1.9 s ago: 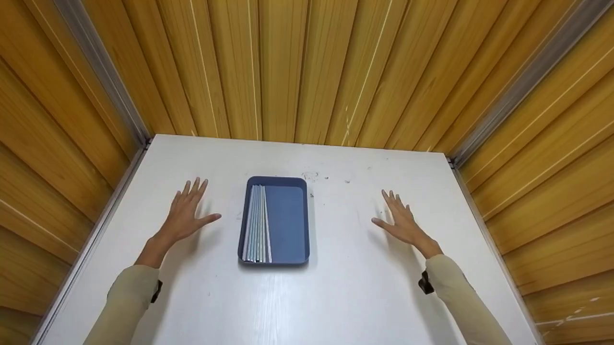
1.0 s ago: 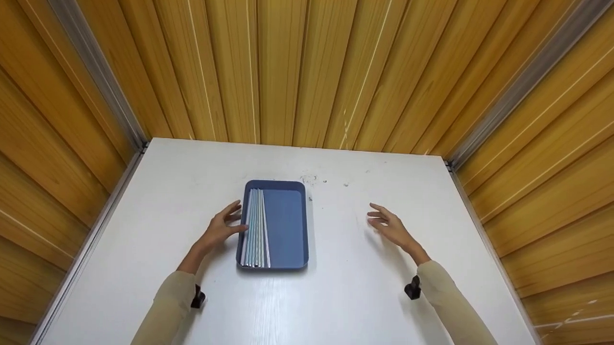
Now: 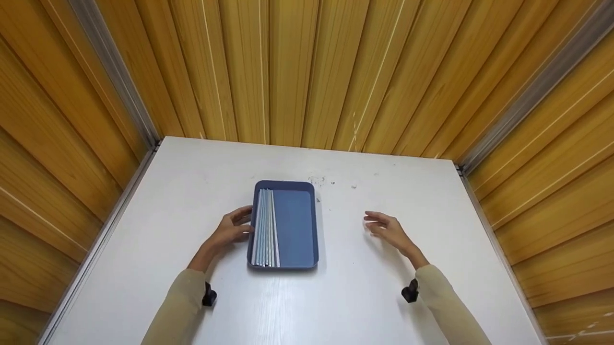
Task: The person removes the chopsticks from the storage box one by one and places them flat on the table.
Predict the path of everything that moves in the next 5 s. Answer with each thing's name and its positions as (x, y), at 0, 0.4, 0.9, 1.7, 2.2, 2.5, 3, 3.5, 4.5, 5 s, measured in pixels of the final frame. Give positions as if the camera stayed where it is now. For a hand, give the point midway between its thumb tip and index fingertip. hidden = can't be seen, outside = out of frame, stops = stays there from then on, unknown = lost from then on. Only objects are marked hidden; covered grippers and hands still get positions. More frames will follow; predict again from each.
pale pink chopstick: (275, 227) (275, 227) (275, 227) (275, 227) (275, 227) (275, 227) (285, 223) (286, 221) (293, 218) (294, 214)
right hand: (372, 222) (370, 220) (355, 209) (311, 206) (296, 222) (291, 226) (288, 225) (290, 227) (296, 223) (297, 217)

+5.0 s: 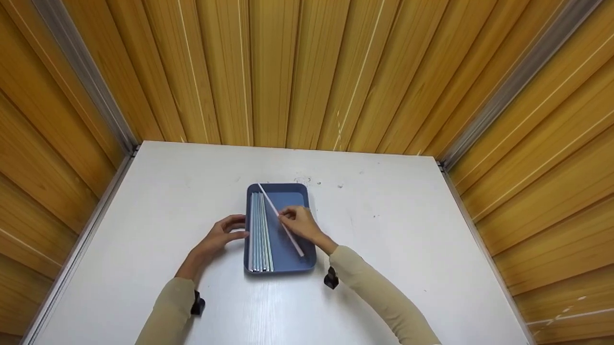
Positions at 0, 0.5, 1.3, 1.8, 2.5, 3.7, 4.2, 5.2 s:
pale pink chopstick: (280, 218) (290, 219) (317, 215) (324, 218) (326, 230) stops
right hand: (284, 219) (292, 219) (319, 217) (327, 220) (330, 229) (326, 234) (328, 229) (300, 215)

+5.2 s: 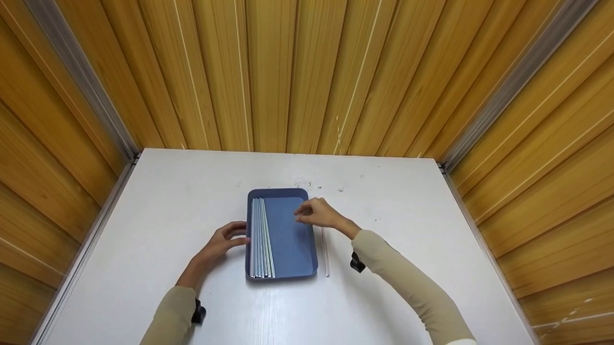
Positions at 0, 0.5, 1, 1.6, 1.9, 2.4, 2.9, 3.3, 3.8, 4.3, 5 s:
pale green chopstick: (269, 237) (269, 237) (269, 237) (269, 237) (269, 237) (275, 237) (275, 231) (278, 229) (283, 224) (296, 222) (317, 218)
right hand: (301, 220) (284, 230) (277, 240) (276, 241) (276, 243) (283, 245) (285, 238) (286, 234) (290, 230) (300, 226) (322, 223)

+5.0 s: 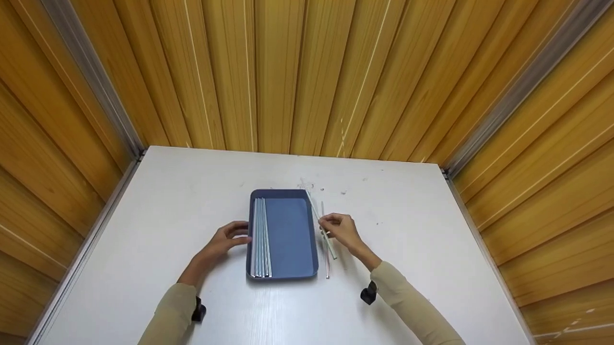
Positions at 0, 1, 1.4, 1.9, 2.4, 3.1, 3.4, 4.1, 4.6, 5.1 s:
pale green chopstick: (319, 219) (338, 231) (338, 237) stops
right hand: (324, 224) (344, 237) (344, 241) (342, 243) (343, 238) (300, 217) (284, 231) (275, 243) stops

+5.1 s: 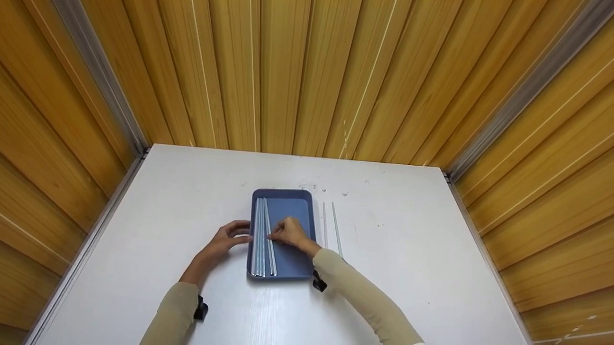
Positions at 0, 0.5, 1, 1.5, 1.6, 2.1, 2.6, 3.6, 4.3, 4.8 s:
pale blue-green chopstick: (271, 237) (278, 237) (283, 238) (284, 235) (285, 232) (294, 226) (306, 221) (340, 227) (351, 236) (350, 239)
right hand: (275, 240) (283, 241) (287, 242) (289, 237) (290, 234) (298, 226) (309, 224) (346, 228) (354, 238) (353, 240)

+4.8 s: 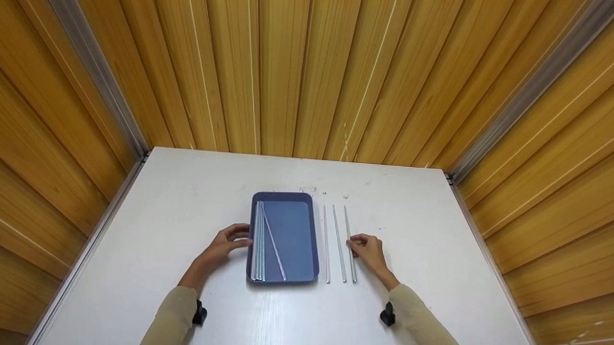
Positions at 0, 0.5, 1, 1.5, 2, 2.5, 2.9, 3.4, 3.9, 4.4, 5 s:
lavender chopstick: (273, 241) (273, 241) (273, 241) (273, 241) (273, 241) (273, 241) (273, 241) (274, 242) (275, 241) (278, 239) (286, 230)
left hand: (256, 237) (256, 237) (255, 238) (256, 237) (257, 222) stops
right hand: (353, 244) (353, 245) (351, 226) (324, 212) (296, 224) (281, 240) (276, 240) (277, 242) (278, 241) (282, 238) (291, 230)

